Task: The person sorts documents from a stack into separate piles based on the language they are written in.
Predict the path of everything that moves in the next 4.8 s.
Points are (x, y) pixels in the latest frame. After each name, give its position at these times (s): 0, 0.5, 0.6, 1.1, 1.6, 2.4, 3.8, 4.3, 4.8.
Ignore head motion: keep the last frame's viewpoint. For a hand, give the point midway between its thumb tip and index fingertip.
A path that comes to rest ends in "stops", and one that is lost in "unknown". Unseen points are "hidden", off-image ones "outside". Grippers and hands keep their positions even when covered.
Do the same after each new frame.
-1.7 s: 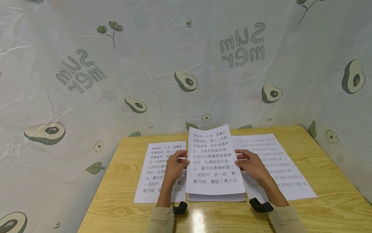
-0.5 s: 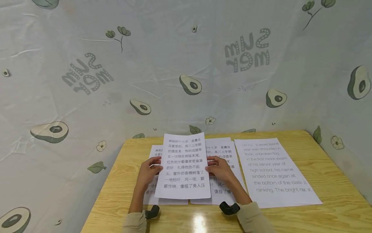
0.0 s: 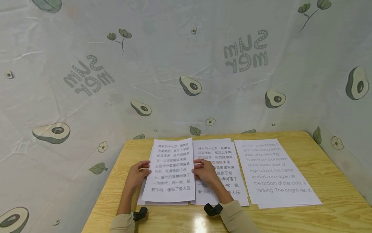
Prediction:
left hand: (154, 167) (150, 167) (150, 167) (147, 167) (167, 163) (196, 161) (198, 164) (200, 164) (197, 161)
right hand: (196, 167) (191, 166) (191, 166) (194, 167) (208, 164) (240, 162) (241, 165) (240, 165) (244, 161)

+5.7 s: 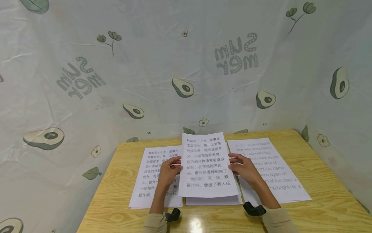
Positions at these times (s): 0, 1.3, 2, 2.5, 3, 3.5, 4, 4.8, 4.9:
white sheet with Chinese text: (206, 164) (168, 174) (160, 175) stops
left hand: (185, 162) (149, 171) (142, 172) (140, 171) (154, 168) (174, 165) (188, 163) (191, 165) (191, 165)
right hand: (231, 160) (193, 169) (184, 169) (185, 168) (203, 165) (221, 164) (235, 164) (238, 166) (237, 166)

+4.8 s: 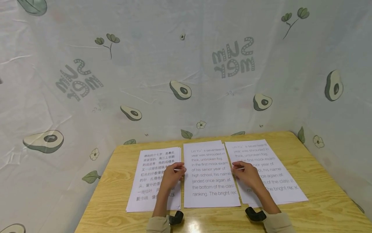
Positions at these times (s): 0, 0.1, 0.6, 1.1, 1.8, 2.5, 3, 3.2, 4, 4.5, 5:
white sheet with English text: (209, 172) (209, 172) (209, 172) (209, 172) (209, 172) (209, 172) (210, 167) (211, 167) (214, 165) (230, 165) (247, 166)
left hand: (189, 166) (189, 167) (190, 169) (191, 169) (191, 169) (192, 167) (189, 164) (189, 163) (192, 163) (208, 162) (225, 163)
right hand: (235, 167) (235, 167) (234, 170) (233, 169) (231, 168) (231, 167) (235, 161) (236, 161) (239, 160) (255, 160) (274, 162)

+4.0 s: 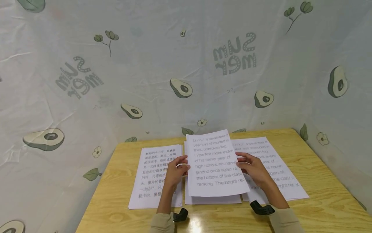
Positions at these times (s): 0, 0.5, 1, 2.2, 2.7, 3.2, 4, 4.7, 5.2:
white sheet with English text: (214, 163) (230, 163) (248, 164) (263, 169) stops
left hand: (193, 161) (208, 160) (226, 161) (241, 163) (229, 160) (205, 161) (190, 166) stops
right hand: (239, 158) (256, 158) (275, 160) (289, 163) (288, 161) (258, 162) (234, 163) (235, 166) (234, 166)

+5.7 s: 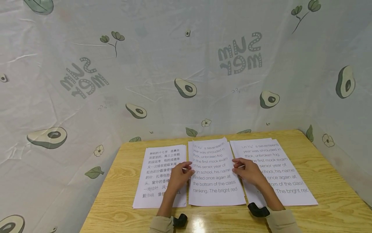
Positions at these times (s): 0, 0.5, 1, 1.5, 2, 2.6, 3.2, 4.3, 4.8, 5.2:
white sheet with English text: (213, 170) (214, 169) (214, 167) (208, 166) (200, 166) (211, 165) (237, 167) (265, 168) stops
left hand: (197, 167) (196, 167) (193, 165) (188, 164) (180, 165) (191, 163) (215, 165) (242, 164) (245, 166) (245, 166)
right hand: (236, 166) (238, 165) (239, 163) (234, 163) (226, 163) (238, 161) (264, 163) (294, 163) stops

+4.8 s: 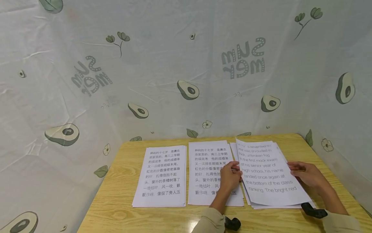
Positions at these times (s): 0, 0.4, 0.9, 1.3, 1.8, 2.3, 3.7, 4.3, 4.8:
left hand: (245, 167) (245, 167) (239, 164) (221, 164) (201, 165) (193, 166) (194, 170) stops
right hand: (293, 166) (293, 167) (295, 164) (276, 165) (251, 167) (241, 167) (238, 171) stops

